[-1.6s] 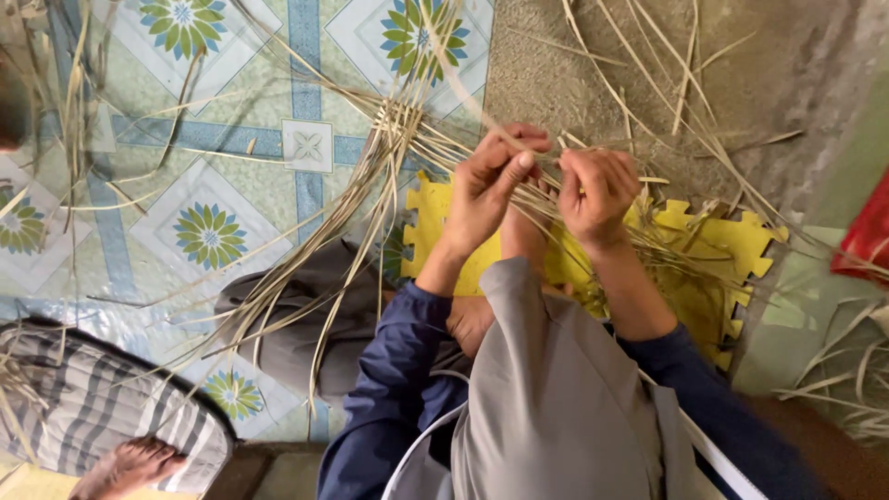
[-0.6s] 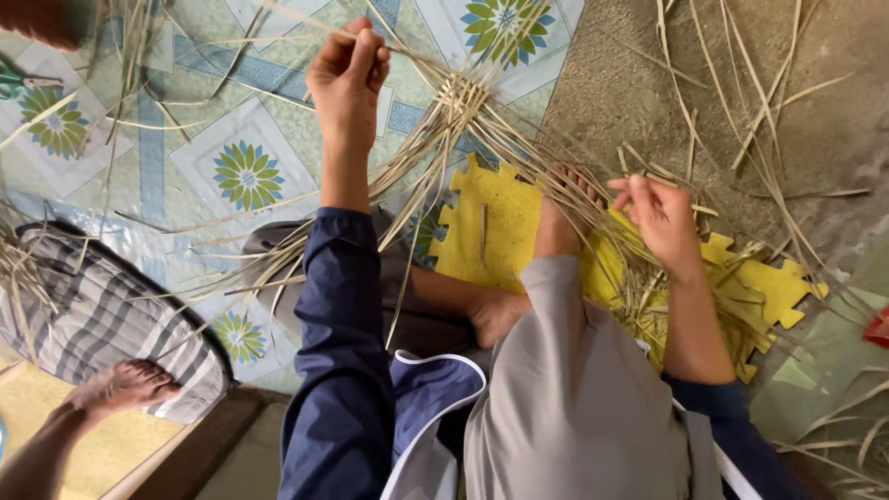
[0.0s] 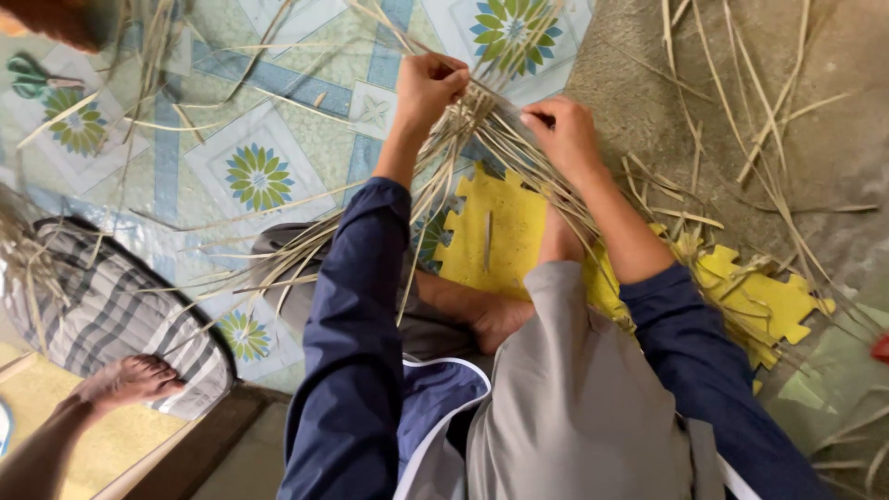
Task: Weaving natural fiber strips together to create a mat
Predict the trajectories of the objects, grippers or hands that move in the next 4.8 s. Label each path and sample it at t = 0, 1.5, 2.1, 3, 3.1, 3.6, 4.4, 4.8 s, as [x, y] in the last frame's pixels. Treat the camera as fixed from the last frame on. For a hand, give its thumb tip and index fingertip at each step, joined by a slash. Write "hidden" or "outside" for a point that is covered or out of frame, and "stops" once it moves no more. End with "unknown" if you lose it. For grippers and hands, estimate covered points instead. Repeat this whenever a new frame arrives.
left hand: [469, 74]/[468, 71] [476, 69]/[480, 76] [476, 70]/[482, 78] [470, 65]/[481, 52] [468, 64]/[484, 57] [481, 65]/[506, 56] [486, 79]/[489, 73] [480, 77]/[488, 72]
right hand: [526, 122]/[528, 112] [505, 106]/[498, 94] [445, 194]/[444, 191] [494, 110]/[496, 92] [493, 105]/[496, 90] [496, 96]/[496, 92] stops

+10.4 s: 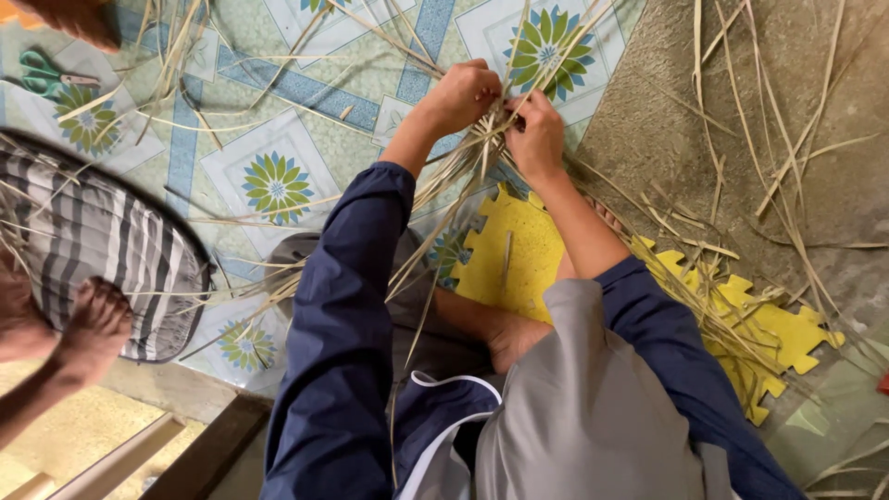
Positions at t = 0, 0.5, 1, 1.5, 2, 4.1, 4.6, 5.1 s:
left hand: [496, 95]/[496, 99] [490, 87]/[490, 95] [487, 104]/[484, 107] [488, 109]/[491, 102] [489, 99]/[486, 102] [517, 122]/[485, 21] [516, 122]/[488, 21] [495, 114]/[489, 80]
right hand: [501, 111]/[502, 105] [499, 115]/[498, 111] [511, 114]/[504, 100] [513, 118]/[505, 92] [499, 129]/[504, 96] unknown

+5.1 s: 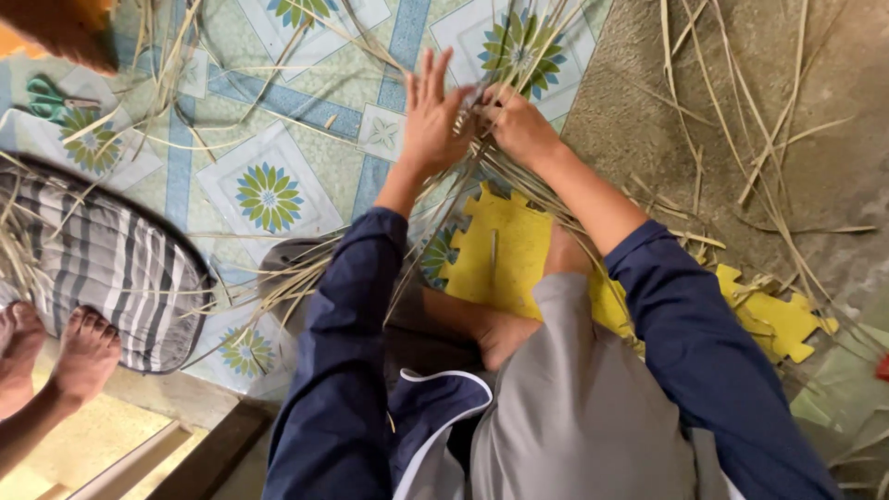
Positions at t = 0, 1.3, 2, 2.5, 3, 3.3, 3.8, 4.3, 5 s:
partly woven fiber mat with long loose ends: [468, 128] [486, 124] [480, 134] [480, 136] [476, 137] [472, 138] [481, 140] stops
left hand: [479, 118]/[472, 84] [475, 141]/[478, 133] [483, 111]/[491, 93] [492, 117]/[500, 99] [493, 118]/[498, 100] [493, 117]/[499, 100] [496, 118]/[498, 102] [495, 120]/[498, 105] [500, 123]/[506, 107]
right hand: [489, 114]/[474, 106] [503, 137]/[502, 122] [503, 126]/[499, 121] [505, 123]/[505, 118] [497, 125]/[497, 122] [493, 131]/[492, 134] [504, 123]/[501, 116] [511, 132]/[521, 121] [511, 132]/[512, 122]

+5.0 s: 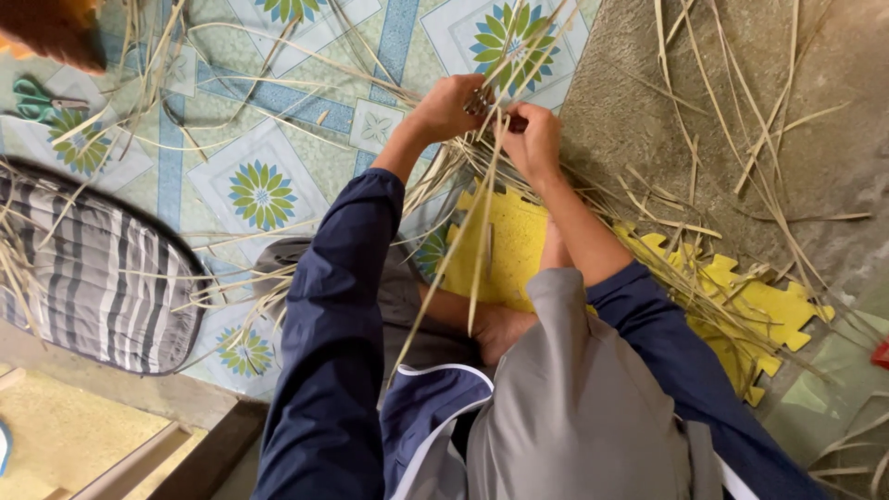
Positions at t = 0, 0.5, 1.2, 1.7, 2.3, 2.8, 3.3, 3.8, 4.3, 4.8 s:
left hand: [487, 119]/[492, 103] [483, 121]/[485, 104] [476, 118]/[464, 69] [484, 137]/[470, 134] [473, 167]/[475, 136] [459, 204]/[438, 150] [460, 170]/[441, 145] [467, 164]/[443, 141] [448, 130]/[443, 134] [481, 157]/[444, 135]
right hand: [497, 128]/[498, 117] [484, 141]/[482, 137] [485, 127]/[483, 120] [479, 118]/[489, 114] [502, 100]/[504, 87] [481, 137]/[457, 120] [473, 125]/[476, 127] [472, 125]/[476, 127] [475, 118]/[472, 125] [488, 129]/[465, 114]

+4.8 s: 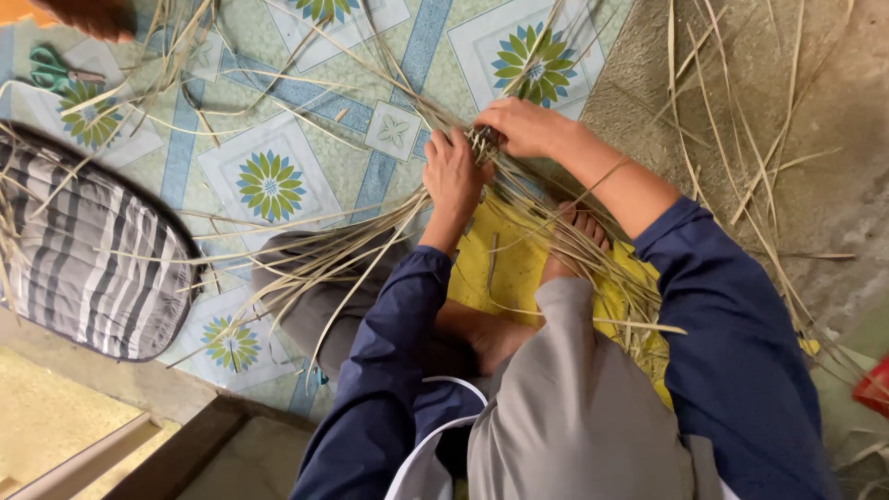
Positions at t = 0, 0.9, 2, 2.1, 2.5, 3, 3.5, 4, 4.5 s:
partly woven fiber mat with long loose ends: [481, 143] [491, 128] [485, 149] [483, 149] [486, 145] [478, 148] [467, 144] stops
left hand: [492, 170]/[459, 144] [486, 122]/[477, 116] [493, 162]/[475, 125] [493, 163]/[473, 126] [490, 157]/[475, 126] [485, 176]/[462, 129] [433, 178]/[429, 172] [252, 315]/[208, 271] [465, 180]/[444, 137]
right hand: [501, 143]/[480, 127] [495, 117]/[492, 111] [483, 139]/[481, 136] [483, 141]/[481, 137] [481, 139]/[479, 132] [478, 135]/[474, 123] [472, 118]/[464, 111] [474, 121]/[463, 120] [475, 153]/[466, 133]

